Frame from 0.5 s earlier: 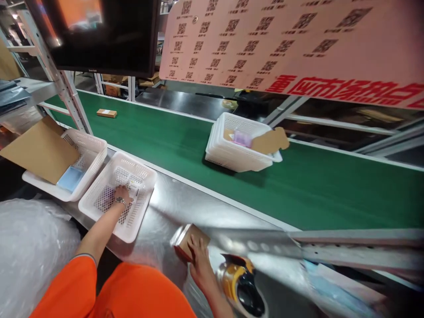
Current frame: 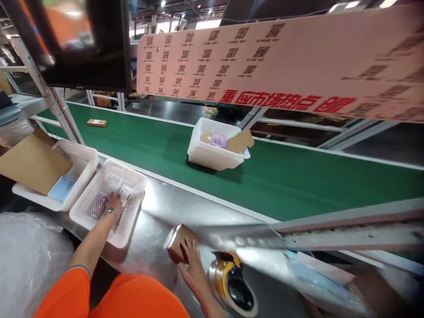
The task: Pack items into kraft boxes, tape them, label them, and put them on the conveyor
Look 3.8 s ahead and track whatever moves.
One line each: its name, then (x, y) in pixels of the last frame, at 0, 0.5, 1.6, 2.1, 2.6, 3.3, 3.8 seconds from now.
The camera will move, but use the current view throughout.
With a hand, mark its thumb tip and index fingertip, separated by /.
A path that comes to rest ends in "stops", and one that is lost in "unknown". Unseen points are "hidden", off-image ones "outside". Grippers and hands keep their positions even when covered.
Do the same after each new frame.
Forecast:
white shipping label: (125, 192) (134, 189) (199, 292) outside outside outside outside
left hand: (120, 202)/(119, 195) (135, 198)/(135, 196) (192, 303)/(185, 301) outside outside outside outside
right hand: (179, 261)/(177, 241) (179, 272)/(177, 260) (199, 306)/outside outside outside outside outside

